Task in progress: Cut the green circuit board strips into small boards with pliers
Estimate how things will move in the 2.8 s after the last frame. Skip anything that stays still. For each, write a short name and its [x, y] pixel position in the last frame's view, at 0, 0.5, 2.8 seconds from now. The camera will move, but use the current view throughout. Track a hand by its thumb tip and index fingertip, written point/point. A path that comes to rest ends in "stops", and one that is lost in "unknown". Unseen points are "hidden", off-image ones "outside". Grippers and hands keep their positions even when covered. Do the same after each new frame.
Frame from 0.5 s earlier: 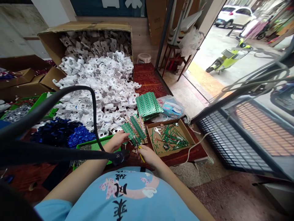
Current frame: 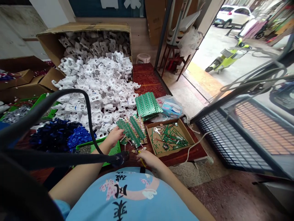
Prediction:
left hand: [126, 131]/[124, 130] [130, 136]/[128, 134] [128, 131]/[127, 131]

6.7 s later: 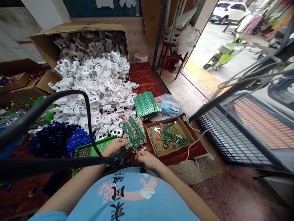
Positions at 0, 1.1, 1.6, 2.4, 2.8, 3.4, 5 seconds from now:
yellow-handled pliers: [138, 154] [140, 156] [138, 159] [143, 157] [147, 157] [160, 150] [145, 149]
green circuit board strip: [135, 127] [135, 127] [135, 127] [135, 127] [136, 127] [140, 122] [126, 129]
right hand: [138, 161]/[137, 160] [142, 163]/[138, 161] [140, 165]/[137, 161] [147, 163]/[144, 151] [148, 164]/[146, 152] [158, 154]/[158, 146] [145, 154]/[143, 152]

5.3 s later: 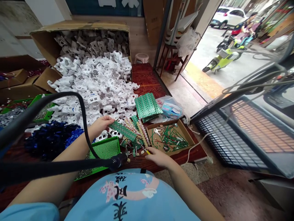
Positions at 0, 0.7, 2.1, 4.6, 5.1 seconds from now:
green circuit board strip: [123, 131] [124, 133] [126, 134] hidden [129, 138]
left hand: [116, 120]/[112, 123] [117, 122]/[113, 124] [121, 123]/[117, 126] unknown

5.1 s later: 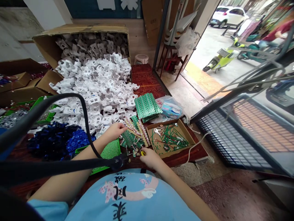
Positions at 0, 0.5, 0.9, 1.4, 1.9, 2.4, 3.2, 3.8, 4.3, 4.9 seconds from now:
right hand: [142, 158]/[140, 154] [144, 157]/[139, 152] [144, 157]/[139, 154] [141, 158]/[137, 154] [141, 158]/[136, 155] [138, 158]/[135, 153] [138, 157]/[135, 154] [139, 158]/[136, 154] [137, 157]/[133, 155] [138, 159]/[137, 155]

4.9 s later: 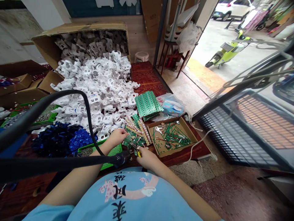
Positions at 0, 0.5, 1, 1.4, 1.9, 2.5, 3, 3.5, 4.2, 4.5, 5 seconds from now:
yellow-handled pliers: [138, 153] [139, 151] [140, 153] [138, 152] [138, 157] [146, 150] [154, 149] [157, 147] [158, 148] [155, 150] [154, 149]
green circuit board strip: hidden hidden hidden hidden hidden hidden hidden [139, 128] [138, 126] [134, 130] [133, 130]
left hand: [128, 135]/[126, 137] [129, 136]/[126, 138] [129, 136]/[126, 139] [129, 139]/[126, 141] [126, 141]/[124, 146] [126, 123]/[124, 130] [129, 130]/[131, 124] [136, 131]/[137, 129] [130, 112]/[128, 115] [126, 115]/[124, 119] [126, 115]/[125, 119]
right hand: [139, 158]/[139, 153] [140, 156]/[135, 153] [139, 158]/[136, 152] [139, 157]/[134, 154] [138, 162]/[136, 155] [145, 155]/[144, 146] [153, 154]/[153, 145] [156, 151]/[155, 143] [157, 152]/[153, 144] [154, 155]/[149, 148] [152, 153]/[148, 149]

